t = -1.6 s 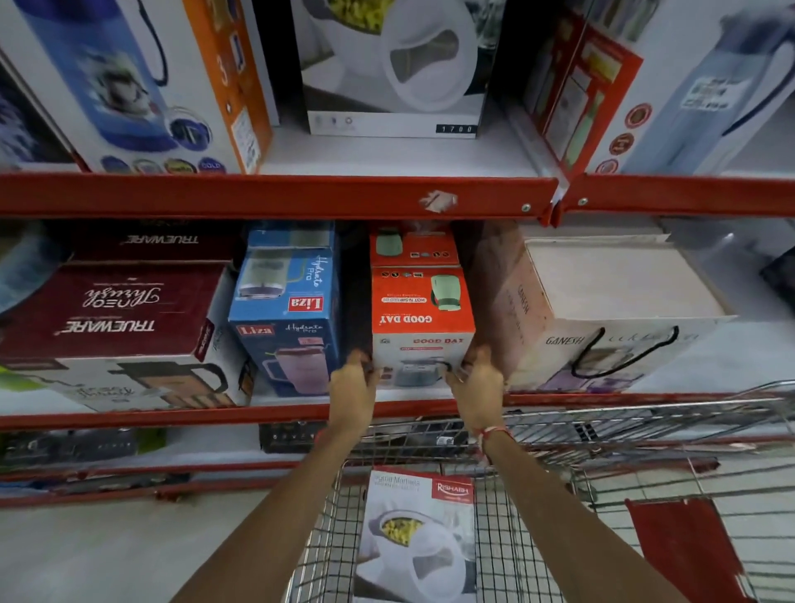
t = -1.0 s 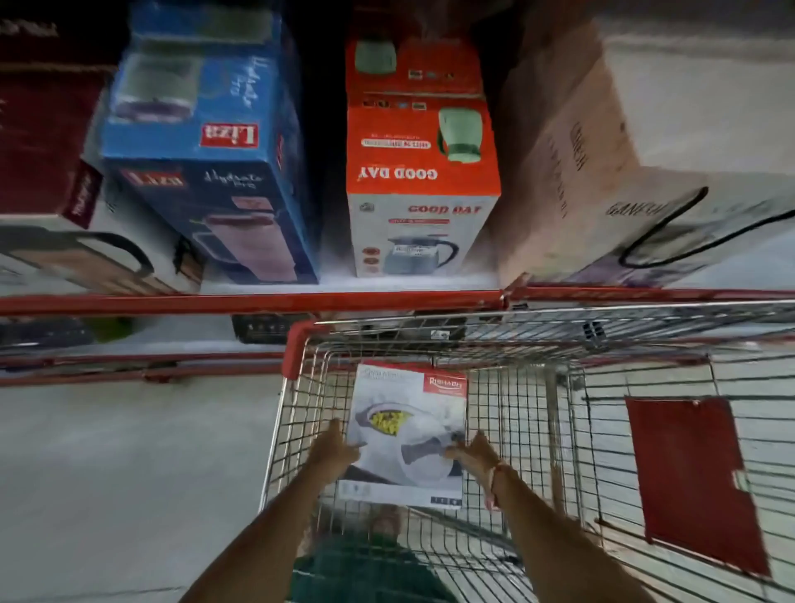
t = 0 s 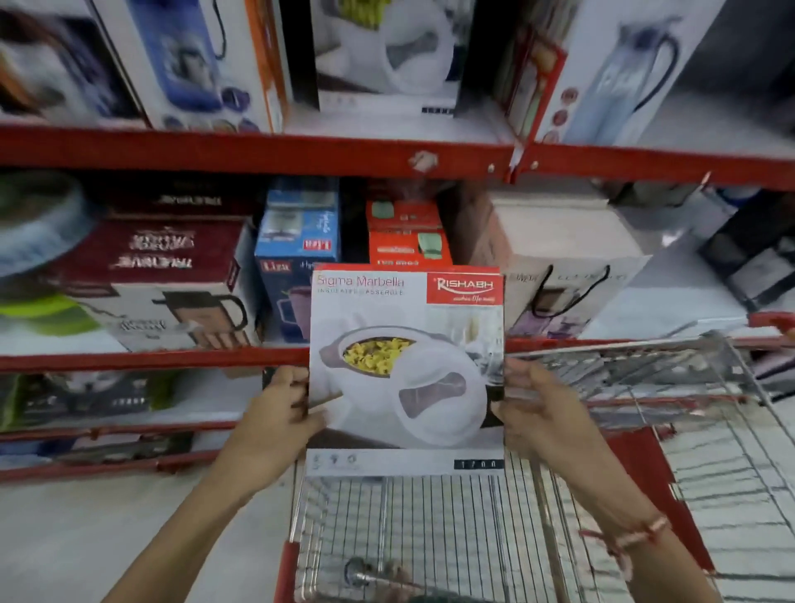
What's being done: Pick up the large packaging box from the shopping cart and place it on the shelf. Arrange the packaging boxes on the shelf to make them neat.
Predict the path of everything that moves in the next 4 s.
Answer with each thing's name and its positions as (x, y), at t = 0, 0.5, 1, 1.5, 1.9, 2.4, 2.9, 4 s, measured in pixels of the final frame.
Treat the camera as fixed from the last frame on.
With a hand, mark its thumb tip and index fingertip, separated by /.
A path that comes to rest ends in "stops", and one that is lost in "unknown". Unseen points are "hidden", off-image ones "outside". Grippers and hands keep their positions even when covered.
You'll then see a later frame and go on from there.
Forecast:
blue Liza tumbler box: (291, 267) (291, 267) (291, 267) (291, 267) (300, 282) stops
white and orange Good Day jug box: (409, 250) (409, 250) (409, 250) (409, 250) (409, 250) (387, 272) (404, 278) (409, 280)
large Rishabh casserole box: (406, 369) outside (398, 30) (396, 25) stops
left hand: (332, 413)/(326, 381) (332, 79)/(289, 28) (324, 86)/(295, 52) (281, 169)/(281, 152) (259, 254)/(255, 250) (293, 313)/(308, 321) (360, 254)/(385, 277) (292, 36)/(297, 60)
right hand: (489, 403)/(495, 359) (515, 56)/outside (451, 94)/(484, 48) (370, 194)/(368, 169) (308, 298)/(339, 236) (387, 280)/(402, 241) (430, 304)/(438, 273) (456, 94)/(496, 52)

